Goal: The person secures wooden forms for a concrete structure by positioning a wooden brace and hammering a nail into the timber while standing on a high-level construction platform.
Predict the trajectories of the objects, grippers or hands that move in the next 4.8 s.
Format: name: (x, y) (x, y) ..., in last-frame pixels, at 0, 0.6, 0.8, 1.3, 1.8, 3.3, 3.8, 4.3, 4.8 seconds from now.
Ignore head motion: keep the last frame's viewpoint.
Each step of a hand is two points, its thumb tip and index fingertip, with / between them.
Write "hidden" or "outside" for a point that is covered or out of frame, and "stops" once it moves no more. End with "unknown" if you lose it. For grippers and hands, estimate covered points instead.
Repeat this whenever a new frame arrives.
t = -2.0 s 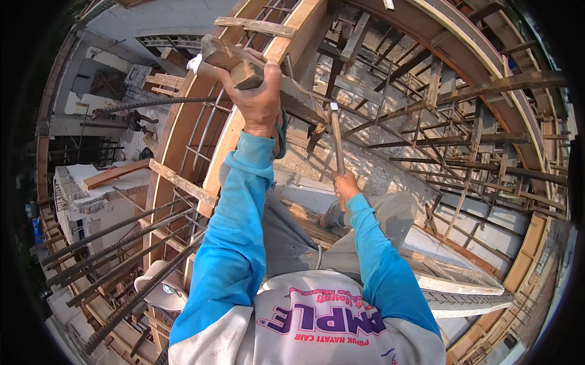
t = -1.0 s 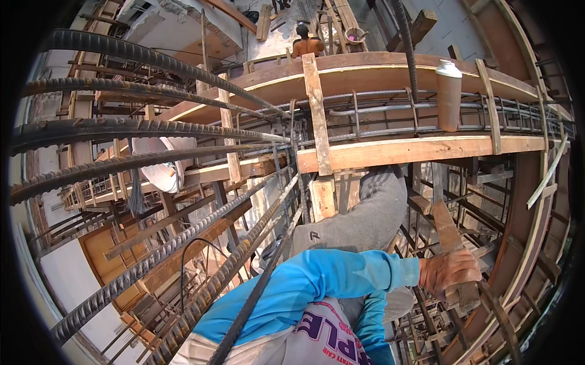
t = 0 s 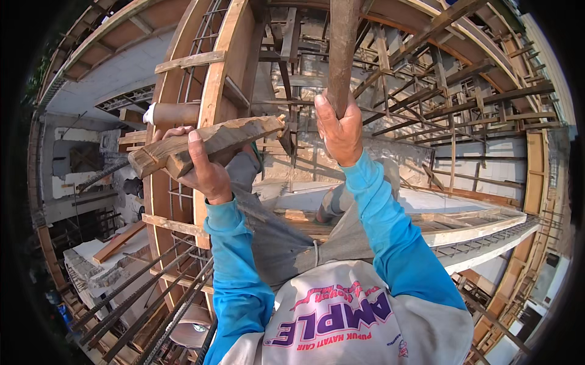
wooden board with attached batten: (208, 143) (205, 107) (206, 104) (207, 93) (212, 88) (218, 78) stops
hatchet with wooden handle: (342, 46) (295, 126) (319, 65) (295, 131) (295, 142) (310, 87) (297, 130) (293, 145) (311, 96)
left hand: (196, 134)/(163, 131) (183, 85)/(153, 82) (181, 77)/(154, 74) (179, 63)/(158, 60) (190, 59)/(176, 56) (200, 41)/(177, 38) (200, 50)/(180, 50) (207, 47)/(181, 42) (204, 49)/(177, 45)
right hand: (317, 103)/(319, 102) (304, 160)/(310, 160) (313, 126)/(314, 125) (305, 163)/(311, 163) (301, 174)/(304, 173) (309, 143)/(312, 145) (307, 167)/(310, 163) (298, 175)/(303, 170) (298, 135)/(304, 134)

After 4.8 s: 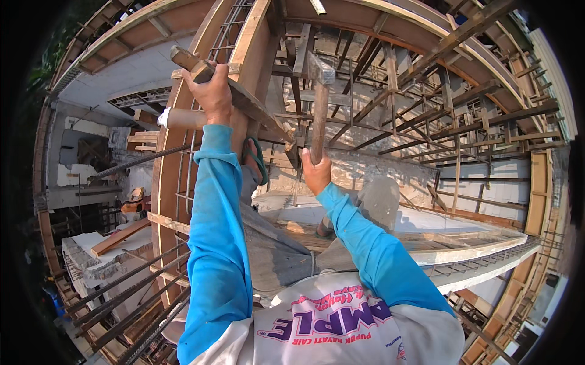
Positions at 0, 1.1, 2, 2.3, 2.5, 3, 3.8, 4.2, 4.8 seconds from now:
wooden board with attached batten: (236, 94) (226, 95) (226, 92) (224, 94) (220, 96) (223, 98) (183, 131) (103, 284) (135, 337)
hatchet with wooden handle: (320, 114) (313, 111) (311, 133) (310, 120) (367, 63) (316, 116) (330, 179) (343, 181) (339, 180)
left hand: (224, 63)/(199, 56) (203, 65)/(183, 59) (207, 61)/(187, 54) (202, 65)/(182, 57) (199, 69)/(179, 61) (200, 72)/(181, 64) (193, 127)/(167, 99) (92, 292)/(60, 264) (137, 342)/(98, 329)
right hand: (305, 151)/(310, 150) (316, 158)/(318, 160) (314, 171)/(319, 169) (312, 162)/(316, 165) (314, 119)/(318, 127) (315, 159)/(317, 159) (332, 203)/(337, 204) (340, 195)/(344, 196) (335, 195)/(339, 196)

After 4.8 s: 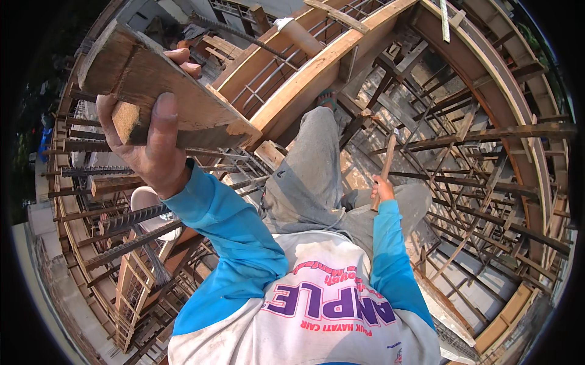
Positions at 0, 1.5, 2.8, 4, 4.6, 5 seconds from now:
wooden board with attached batten: (169, 96) (182, 142) (174, 94) (212, 137) (211, 99) (200, 84)
hatchet with wooden handle: (387, 166) (385, 164) (357, 140) (351, 168) (342, 171) (333, 152)
left hand: (169, 96)/(129, 55) (195, 136)/(171, 124) (170, 98)/(169, 98) (228, 86)/(185, 99) (225, 84)/(190, 97) (223, 83)/(191, 97)
right hand: (376, 176)/(377, 179) (376, 174)/(379, 178) (351, 168)/(356, 171) (343, 181)/(345, 178) (335, 185)/(340, 183) (334, 188)/(339, 190)

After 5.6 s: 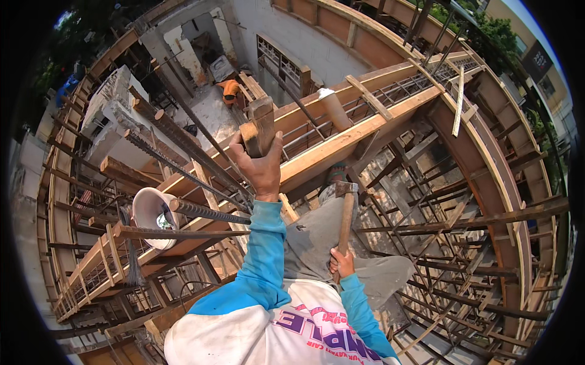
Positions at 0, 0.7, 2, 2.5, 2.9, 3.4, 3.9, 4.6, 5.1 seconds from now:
wooden board with attached batten: (261, 128) (286, 68) (351, 158) (349, 168) (336, 167) (328, 171) (327, 175) (327, 177) (301, 167)
left hand: (275, 134)/(243, 131) (288, 95)/(277, 93) (356, 173)/(342, 156) (355, 181)/(339, 167) (342, 181)/(326, 166) (334, 185)/(321, 169) (332, 187)/(320, 172) (332, 189)/(318, 174) (308, 174)/(284, 146)

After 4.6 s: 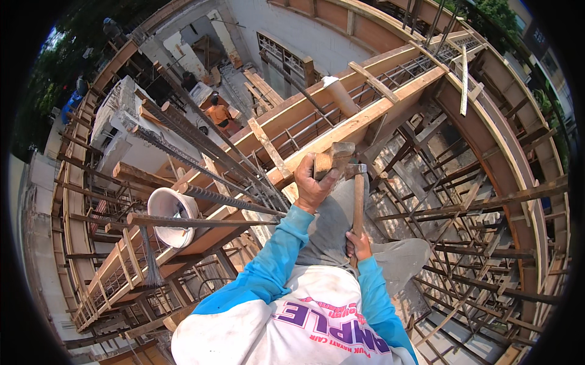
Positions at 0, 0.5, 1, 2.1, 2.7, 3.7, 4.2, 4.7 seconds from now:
wooden board with attached batten: (334, 161) (306, 152) (335, 123) (395, 159) (401, 142) (399, 146) (400, 148) (402, 142)
hatchet with wooden handle: (358, 205) (363, 201) (392, 219) (382, 210) (409, 195) (417, 198) (423, 192) (447, 190)
left hand: (340, 172)/(325, 160) (314, 158)/(288, 134) (331, 113)/(302, 94) (388, 180)/(397, 148) (405, 143)/(400, 120) (403, 149)/(400, 125) (405, 151)/(404, 127) (407, 145)/(406, 123)
right hand: (349, 233)/(353, 237) (349, 234)/(351, 237) (375, 230)/(372, 233) (363, 228)/(362, 229) (389, 220)/(394, 218) (397, 223)/(399, 223) (402, 220)/(405, 216) (420, 218)/(421, 215)

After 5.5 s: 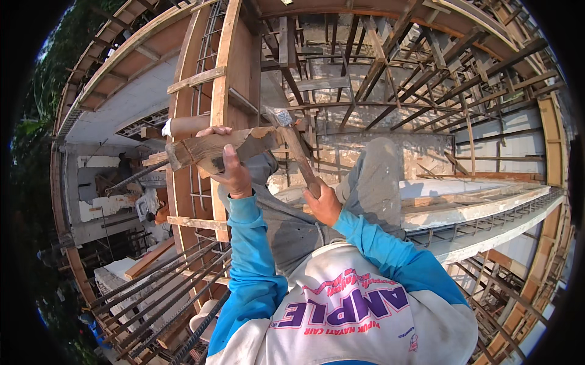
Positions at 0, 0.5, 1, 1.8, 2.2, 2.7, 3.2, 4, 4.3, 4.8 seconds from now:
wooden board with attached batten: (225, 148) (224, 145) (249, 164) (234, 134) (247, 146) (258, 152) (229, 136) (230, 127) (231, 128) (224, 142)
hatchet with wooden handle: (298, 155) (445, 142) (329, 110) (421, 160) (317, 141) (314, 119) (346, 78) (334, 85) (298, 152) (396, 139)
left hand: (231, 147)/(210, 130) (224, 144)/(207, 127) (246, 160)/(231, 146) (234, 129)/(214, 116) (249, 142)/(230, 129) (257, 146)/(242, 135) (234, 135)/(209, 117) (238, 123)/(217, 108) (236, 125)/(215, 111) (231, 142)/(209, 124)
right hand: (305, 190)/(312, 186) (325, 166)/(326, 159) (336, 156)/(338, 147) (322, 178)/(325, 173) (325, 182)/(329, 177) (323, 167)/(323, 159) (336, 142)/(343, 147) (327, 151)/(334, 155) (308, 179)/(313, 181) (319, 162)/(322, 160)

